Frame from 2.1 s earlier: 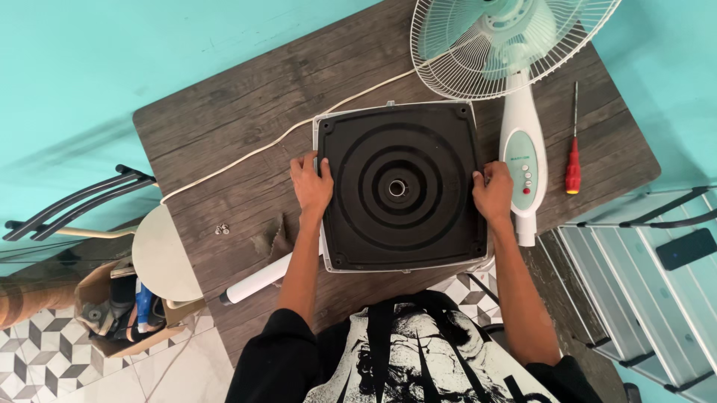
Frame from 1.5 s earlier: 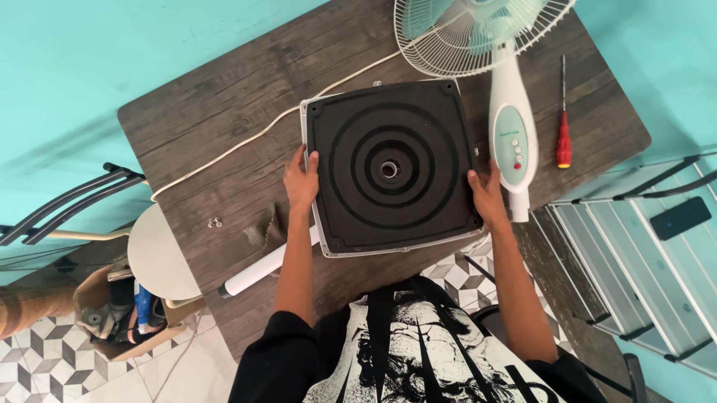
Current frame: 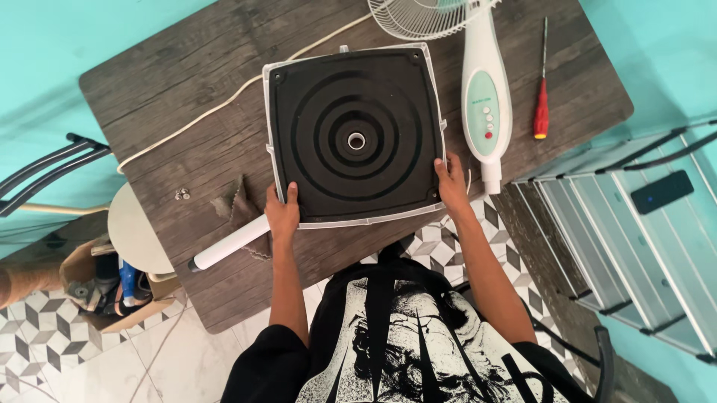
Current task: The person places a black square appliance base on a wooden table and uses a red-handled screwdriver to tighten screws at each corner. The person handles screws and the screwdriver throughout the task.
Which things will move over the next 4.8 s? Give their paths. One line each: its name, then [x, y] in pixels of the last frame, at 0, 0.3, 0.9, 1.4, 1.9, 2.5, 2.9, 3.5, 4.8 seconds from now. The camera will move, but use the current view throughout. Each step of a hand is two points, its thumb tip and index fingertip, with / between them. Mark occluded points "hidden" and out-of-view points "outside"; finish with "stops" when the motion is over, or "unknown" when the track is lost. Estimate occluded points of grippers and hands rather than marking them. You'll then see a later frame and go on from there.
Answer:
small metal screw: hidden hidden hidden hidden hidden [137, 199] [235, 201] [412, 204] [425, 207]
left hand: [294, 184]/[279, 183] [294, 186]/[280, 185] [289, 191]/[272, 187] [203, 216]/[199, 214] [146, 198]/[136, 191] [141, 203]/[138, 203] [275, 192]/[274, 186] [407, 207]/[409, 203] [416, 207]/[422, 207]
right hand: [438, 159]/[440, 151] [436, 152]/[438, 144] [428, 162]/[448, 148] [255, 229]/[251, 223] [227, 226]/[224, 222] [244, 216]/[243, 214] [335, 217]/[335, 214] [422, 235]/[422, 232] [437, 214]/[444, 204]

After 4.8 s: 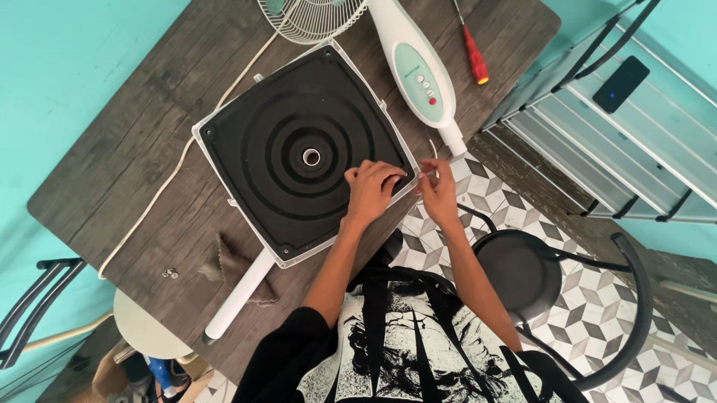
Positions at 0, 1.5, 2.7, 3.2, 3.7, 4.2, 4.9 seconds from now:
red-handled screwdriver: [472, 47] [472, 47] [533, 135] [525, 182] [511, 193] [503, 191] [444, 182]
right hand: [421, 176]/[423, 163] [466, 84]/[484, 57] [619, 137]/[597, 123] [605, 185]/[588, 168] [582, 198]/[571, 181] [563, 193]/[563, 174] [451, 177]/[470, 148]

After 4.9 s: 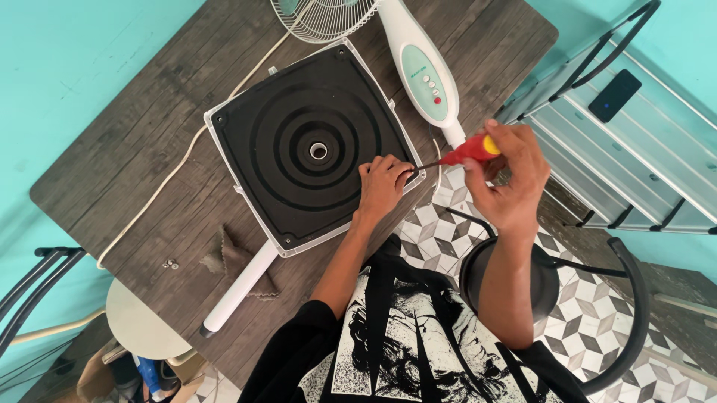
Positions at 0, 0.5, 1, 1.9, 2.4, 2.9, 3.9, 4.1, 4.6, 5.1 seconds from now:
red-handled screwdriver: [462, 154] [467, 152] [469, 145] [476, 139] [465, 135] [455, 134] [465, 146] [460, 147] stops
left hand: [409, 174]/[412, 170] [420, 196]/[414, 170] [403, 199]/[413, 169] [401, 196]/[410, 165] [400, 194]/[409, 162] [401, 195]/[409, 163] stops
right hand: [467, 153]/[488, 120] [443, 146]/[513, 127] [462, 142]/[504, 119] [474, 133]/[522, 122] [455, 132]/[497, 118] [463, 139]/[489, 122] [467, 148]/[501, 130] [457, 153]/[492, 137] stops

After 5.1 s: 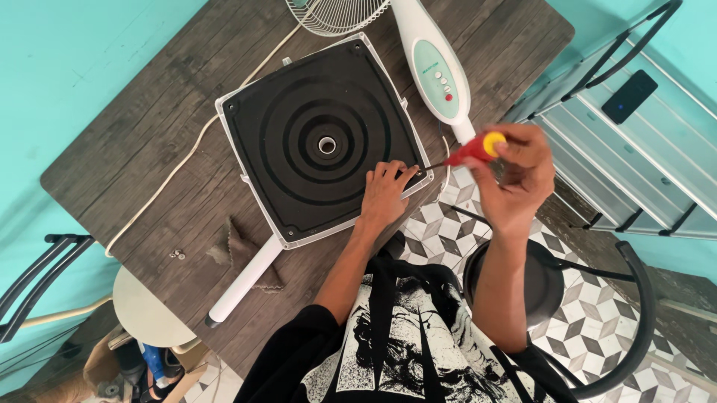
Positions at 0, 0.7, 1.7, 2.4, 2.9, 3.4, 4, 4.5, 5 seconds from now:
right hand: [460, 158]/[501, 145] [457, 151]/[495, 143] [467, 151]/[490, 135] [455, 143]/[497, 148] [460, 147]/[503, 150] [458, 148]/[493, 140] [450, 150]/[488, 143] [451, 160]/[479, 139] [466, 154]/[498, 137]

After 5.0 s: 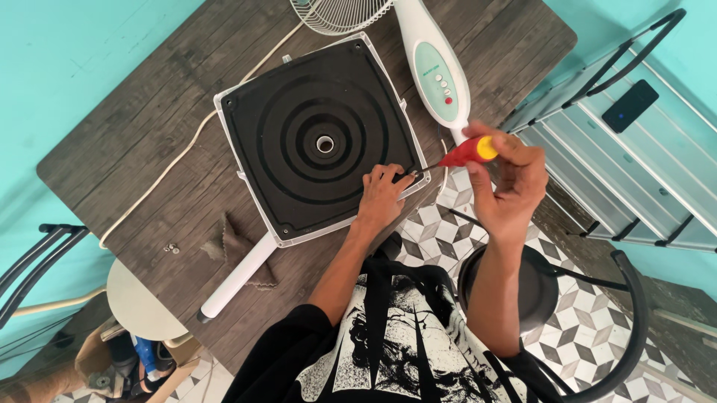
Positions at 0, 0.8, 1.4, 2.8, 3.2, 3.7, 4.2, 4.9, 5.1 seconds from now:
red-handled screwdriver: [459, 154] [460, 151] [467, 156] [470, 163] [471, 164] [486, 153] [472, 158] [462, 154] [459, 155]
right hand: [465, 161]/[497, 145] [446, 162]/[496, 148] [453, 158]/[498, 153] [472, 172]/[499, 148] [470, 176]/[507, 151] [486, 166]/[535, 142] [457, 157]/[507, 146] [459, 164]/[490, 144] [442, 153]/[486, 138]

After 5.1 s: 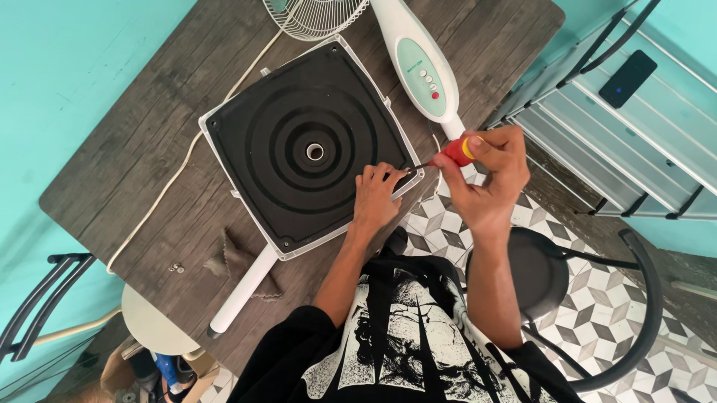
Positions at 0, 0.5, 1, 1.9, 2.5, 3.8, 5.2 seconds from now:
black square fan base: [314, 150] [314, 147] [316, 145] [321, 135] [317, 133] [316, 140] [311, 127]
red-handled screwdriver: [449, 154] [444, 152] [446, 158] [435, 172] [410, 200] [407, 229] [313, 243]
left hand: [399, 200]/[405, 173] [397, 200]/[405, 173] [395, 201]/[406, 176] [384, 211]/[401, 186] [374, 215]/[381, 195] [380, 218]/[382, 204] [323, 220]/[324, 214]
right hand: [433, 153]/[475, 136] [428, 150]/[464, 138] [435, 157]/[467, 146] [448, 176]/[456, 156] [422, 203]/[432, 187] [404, 219]/[433, 216] [302, 210]/[329, 221]

